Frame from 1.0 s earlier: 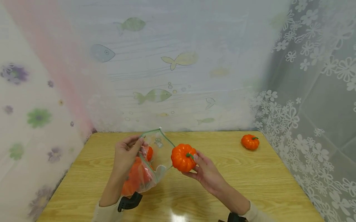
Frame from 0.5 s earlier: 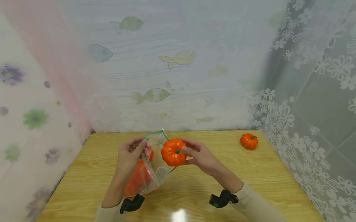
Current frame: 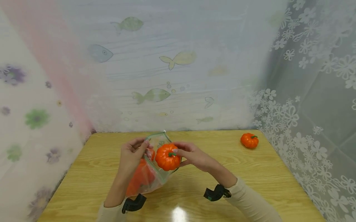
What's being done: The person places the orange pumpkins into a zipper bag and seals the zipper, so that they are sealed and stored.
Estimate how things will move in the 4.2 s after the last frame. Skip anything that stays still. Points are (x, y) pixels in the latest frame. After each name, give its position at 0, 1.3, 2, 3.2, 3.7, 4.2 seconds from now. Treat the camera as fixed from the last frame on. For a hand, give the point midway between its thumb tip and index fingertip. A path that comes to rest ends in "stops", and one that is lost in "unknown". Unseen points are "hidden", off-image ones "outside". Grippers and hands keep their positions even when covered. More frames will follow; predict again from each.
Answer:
small orange pumpkin: (168, 157) (155, 172) stops
left hand: (148, 140) (148, 139) (143, 139) stops
right hand: (169, 148) (165, 148) (195, 146) (257, 149) (257, 145) (257, 141)

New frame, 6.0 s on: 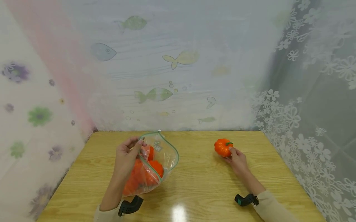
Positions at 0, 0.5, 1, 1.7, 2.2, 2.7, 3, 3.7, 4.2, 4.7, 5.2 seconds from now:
clear zipper bag with green seal: (150, 165) (150, 165) (150, 165) (145, 154) (147, 160) (149, 165) (149, 165) (150, 166) (150, 166) stops
small orange pumpkin: (154, 171) (154, 171) (155, 171) (149, 161) (152, 166) (155, 171) (156, 171) (155, 177) (155, 177) (155, 176) hidden
small orange pumpkin: (224, 147) (212, 157) (203, 166) (184, 155) (175, 149) (167, 151) (165, 149) (158, 155) (156, 154) (154, 153) (152, 152)
left hand: (142, 140) (142, 140) (142, 140) (139, 130) (142, 134) (145, 138) (147, 138) (148, 139) (148, 138) (149, 137) (148, 135)
right hand: (228, 147) (218, 156) (207, 164) (187, 152) (181, 145) (173, 146) (169, 144) (161, 152) (157, 151) (154, 149) (153, 150)

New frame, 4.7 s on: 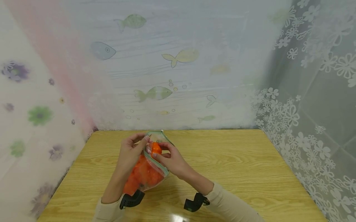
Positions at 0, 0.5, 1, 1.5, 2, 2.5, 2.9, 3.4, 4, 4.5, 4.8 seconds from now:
clear zipper bag with green seal: (149, 163) (150, 162) (150, 163) (148, 162) (148, 157) (151, 164) (147, 159) (160, 152) (163, 143) (162, 138) (160, 136)
small orange pumpkin: (154, 152) (152, 152) (151, 154) (146, 156) (143, 151) hidden hidden hidden hidden hidden hidden
left hand: (148, 137) (147, 135) (148, 135) (145, 134) (147, 132) (152, 140) (142, 135) (142, 157) (134, 142) (128, 126) (127, 115)
right hand: (153, 149) (153, 149) (153, 151) (157, 150) (172, 133) (164, 137) (166, 132) (178, 123) (187, 117) (191, 114) (191, 109)

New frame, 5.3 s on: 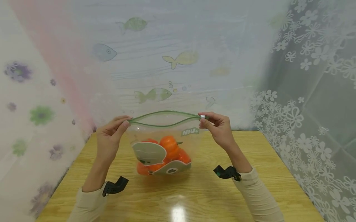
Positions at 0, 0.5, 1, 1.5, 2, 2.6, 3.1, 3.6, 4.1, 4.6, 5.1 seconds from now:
clear zipper bag with green seal: (165, 144) (157, 152) (165, 157) (165, 158) (168, 162) (164, 164) (167, 170) (161, 164) (161, 164) (158, 158) (162, 166)
left hand: (129, 122) (120, 119) (120, 130) (121, 132) (123, 131) (175, 132) (198, 138) (191, 137) (188, 139) (178, 134) (183, 143)
right hand: (198, 118) (194, 123) (201, 126) (201, 129) (204, 132) (199, 136) (200, 140) (193, 137) (193, 138) (191, 132) (189, 141)

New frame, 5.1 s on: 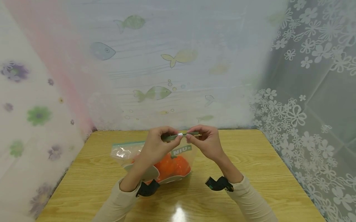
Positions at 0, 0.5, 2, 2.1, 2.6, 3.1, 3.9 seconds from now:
clear zipper bag with green seal: (159, 159) (159, 160) (169, 161) (169, 161) (168, 156) (169, 149) (174, 149)
left hand: (180, 137) (177, 138) (159, 144) (158, 143) (157, 135) (144, 129) (133, 126)
right hand: (186, 135) (188, 135) (197, 140) (198, 140) (194, 133) (198, 126) (203, 130)

